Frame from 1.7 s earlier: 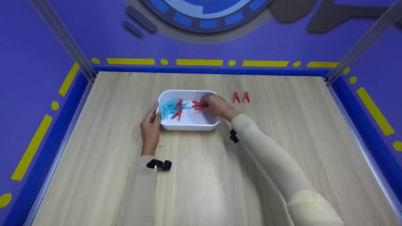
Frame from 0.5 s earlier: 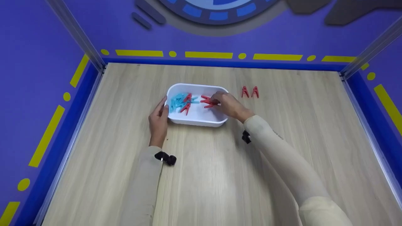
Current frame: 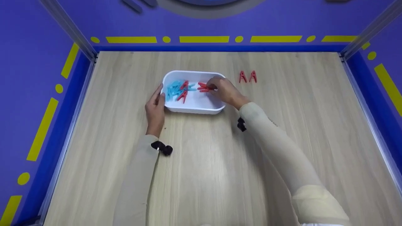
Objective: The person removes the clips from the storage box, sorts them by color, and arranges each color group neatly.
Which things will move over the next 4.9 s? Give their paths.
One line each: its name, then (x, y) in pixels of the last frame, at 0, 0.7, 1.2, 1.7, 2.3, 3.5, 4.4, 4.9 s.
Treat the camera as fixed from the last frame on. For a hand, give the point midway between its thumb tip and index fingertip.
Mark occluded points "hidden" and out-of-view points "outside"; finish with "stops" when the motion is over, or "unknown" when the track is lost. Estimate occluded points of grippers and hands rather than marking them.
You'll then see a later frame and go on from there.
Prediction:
red clothespin: (206, 89) (207, 88) (208, 87) (216, 85) (237, 87) (243, 100) (248, 97) (251, 95)
right hand: (210, 93) (210, 92) (210, 92) (218, 90) (239, 92) (250, 100) (248, 100) (254, 99)

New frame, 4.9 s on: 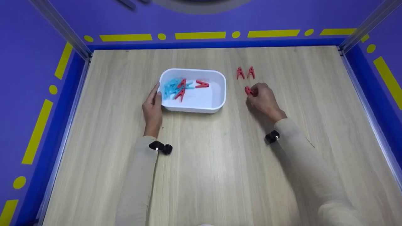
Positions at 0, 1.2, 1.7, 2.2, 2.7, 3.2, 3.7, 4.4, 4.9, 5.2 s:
red clothespin: (249, 92) (265, 74) stops
right hand: (252, 96) (267, 79) (267, 76) (266, 75) (250, 73) (217, 78) (194, 83) (187, 85) stops

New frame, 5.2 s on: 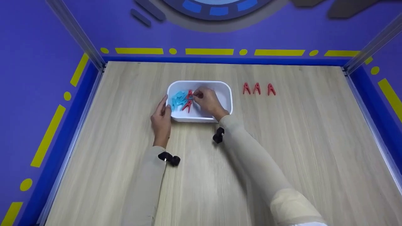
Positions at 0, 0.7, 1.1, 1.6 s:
red clothespin: (190, 95) (193, 93) (194, 92) (209, 87)
right hand: (196, 99) (200, 98) (202, 93) (217, 88)

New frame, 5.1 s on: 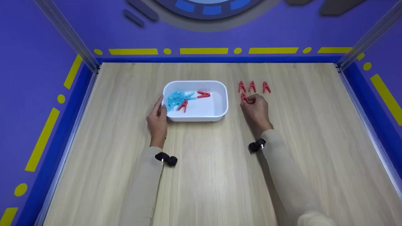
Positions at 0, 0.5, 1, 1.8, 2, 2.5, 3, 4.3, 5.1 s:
red clothespin: (183, 105) (183, 105) (183, 105) (183, 105) (183, 105) (183, 106) (185, 104) (188, 106) (197, 98)
right hand: (247, 104) (245, 98) (224, 93) (193, 105) (191, 108) (189, 111) (190, 108) (192, 110) (201, 103)

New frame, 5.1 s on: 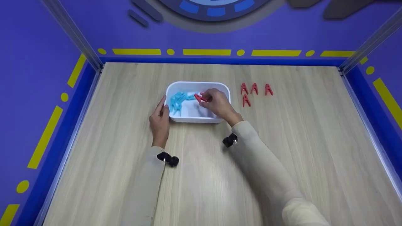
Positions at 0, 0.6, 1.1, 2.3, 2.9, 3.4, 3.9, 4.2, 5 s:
red clothespin: (200, 99) (215, 93) (229, 94) (259, 99) (260, 101) (260, 102) (259, 101) (257, 101) hidden
right hand: (204, 104) (218, 98) (233, 100) (261, 105) (264, 107) (263, 107) (262, 107) (260, 106) (256, 100)

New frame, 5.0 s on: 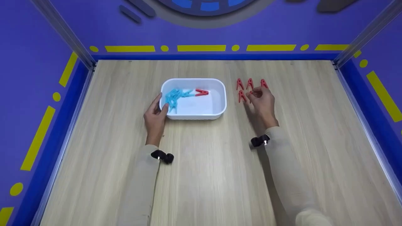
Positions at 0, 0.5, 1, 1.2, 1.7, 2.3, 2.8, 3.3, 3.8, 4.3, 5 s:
right hand: (251, 95) (233, 90) (216, 93) (211, 94) (203, 95) (202, 96) (201, 95) (201, 97) (204, 100) (202, 96) (212, 97)

